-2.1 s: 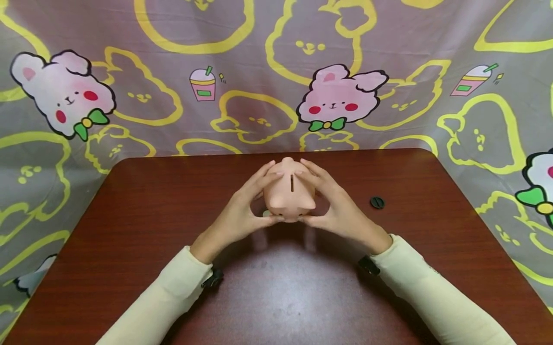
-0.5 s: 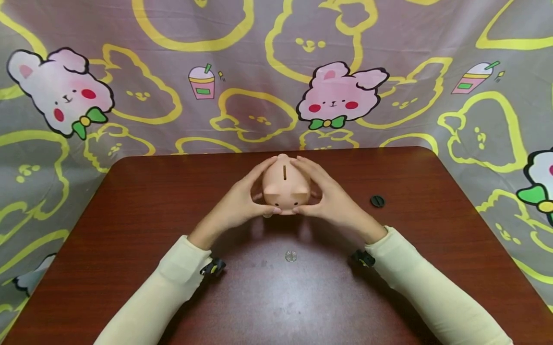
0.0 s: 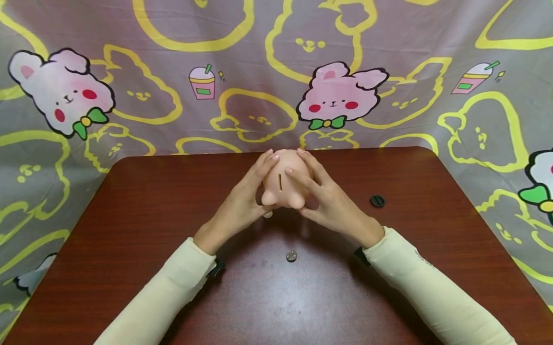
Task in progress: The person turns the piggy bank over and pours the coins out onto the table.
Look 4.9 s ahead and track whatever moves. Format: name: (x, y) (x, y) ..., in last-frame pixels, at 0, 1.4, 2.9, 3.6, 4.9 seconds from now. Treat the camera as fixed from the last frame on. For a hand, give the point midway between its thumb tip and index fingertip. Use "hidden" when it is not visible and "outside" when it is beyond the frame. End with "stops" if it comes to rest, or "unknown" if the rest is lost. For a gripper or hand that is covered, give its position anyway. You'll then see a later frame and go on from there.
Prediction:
left hand: (276, 183) (280, 167) (286, 177) (281, 167) (284, 188)
right hand: (291, 190) (300, 168) (301, 177) (302, 169) (295, 189)

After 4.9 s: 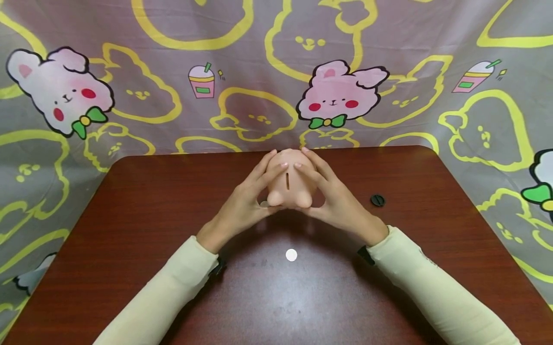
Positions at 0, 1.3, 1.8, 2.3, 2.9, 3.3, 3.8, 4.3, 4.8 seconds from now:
pink piggy bank: (289, 179) (292, 194) (289, 184) (286, 183) (290, 182) (296, 187) (299, 187) (298, 182) (296, 173)
left hand: (284, 188) (286, 179) (283, 180) (281, 182) (287, 176) (300, 180) (308, 187) (299, 170) (291, 171)
right hand: (295, 188) (298, 179) (296, 176) (288, 183) (299, 174) (301, 184) (303, 187) (307, 171) (300, 173)

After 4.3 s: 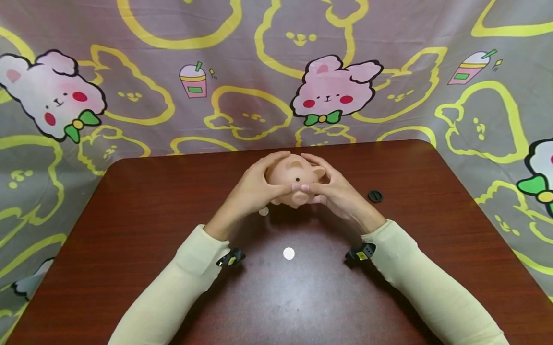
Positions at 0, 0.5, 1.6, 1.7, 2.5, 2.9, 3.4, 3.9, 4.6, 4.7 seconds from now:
left hand: (294, 168) (286, 169) (289, 166) (290, 166) (292, 167) (285, 176) (285, 178) (285, 172) (285, 176) (285, 177)
right hand: (302, 169) (295, 171) (302, 164) (301, 166) (302, 167) (290, 183) (288, 187) (297, 170) (300, 176) (298, 177)

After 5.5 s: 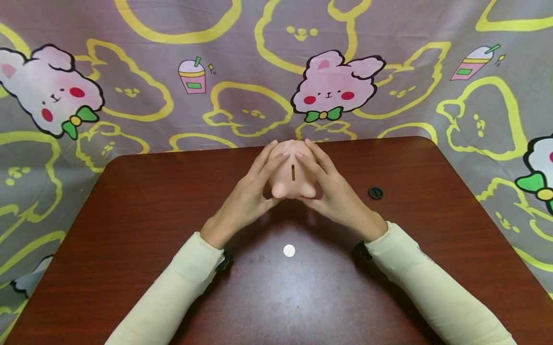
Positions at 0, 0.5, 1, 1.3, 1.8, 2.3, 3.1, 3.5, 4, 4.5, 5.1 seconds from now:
pink piggy bank: (292, 171) (292, 176) (293, 185) (292, 187) (291, 175) (290, 164) (289, 158) (291, 160) (293, 175) (293, 178) (287, 171)
left hand: (284, 177) (283, 172) (283, 170) (283, 172) (284, 169) (282, 168) (279, 166) (281, 168) (283, 162) (283, 164) (284, 170)
right hand: (298, 178) (299, 170) (300, 173) (299, 174) (297, 170) (294, 170) (296, 168) (296, 168) (299, 161) (298, 165) (290, 174)

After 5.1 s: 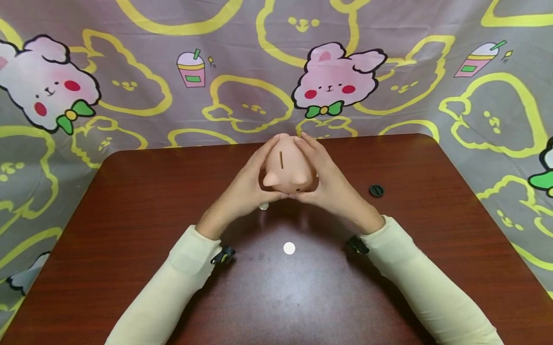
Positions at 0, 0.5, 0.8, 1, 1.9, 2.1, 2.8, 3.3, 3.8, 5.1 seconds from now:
left hand: (285, 165) (279, 166) (283, 162) (286, 155) (286, 151) (284, 155) (276, 163) (278, 161) (281, 148) (276, 167)
right hand: (291, 169) (286, 174) (293, 161) (298, 153) (296, 158) (294, 158) (280, 172) (285, 162) (299, 149) (288, 169)

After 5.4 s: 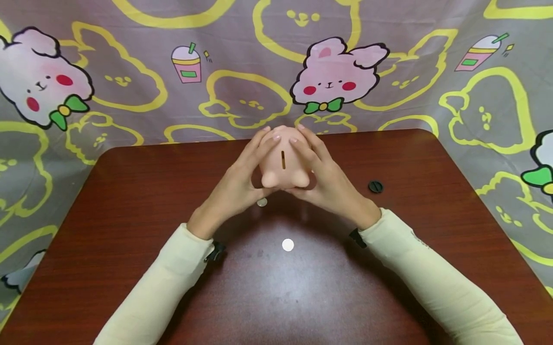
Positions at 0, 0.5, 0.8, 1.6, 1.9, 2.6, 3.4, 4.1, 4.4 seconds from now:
pink piggy bank: (284, 158) (287, 162) (288, 175) (286, 164) (286, 155) (285, 154) (287, 176) (285, 166) (283, 160)
silver coin: hidden (186, 156) (152, 151) (104, 148) stops
right hand: (287, 167) (292, 154) (293, 161) (291, 158) (290, 160) (289, 161) (291, 161) (288, 164) (288, 167)

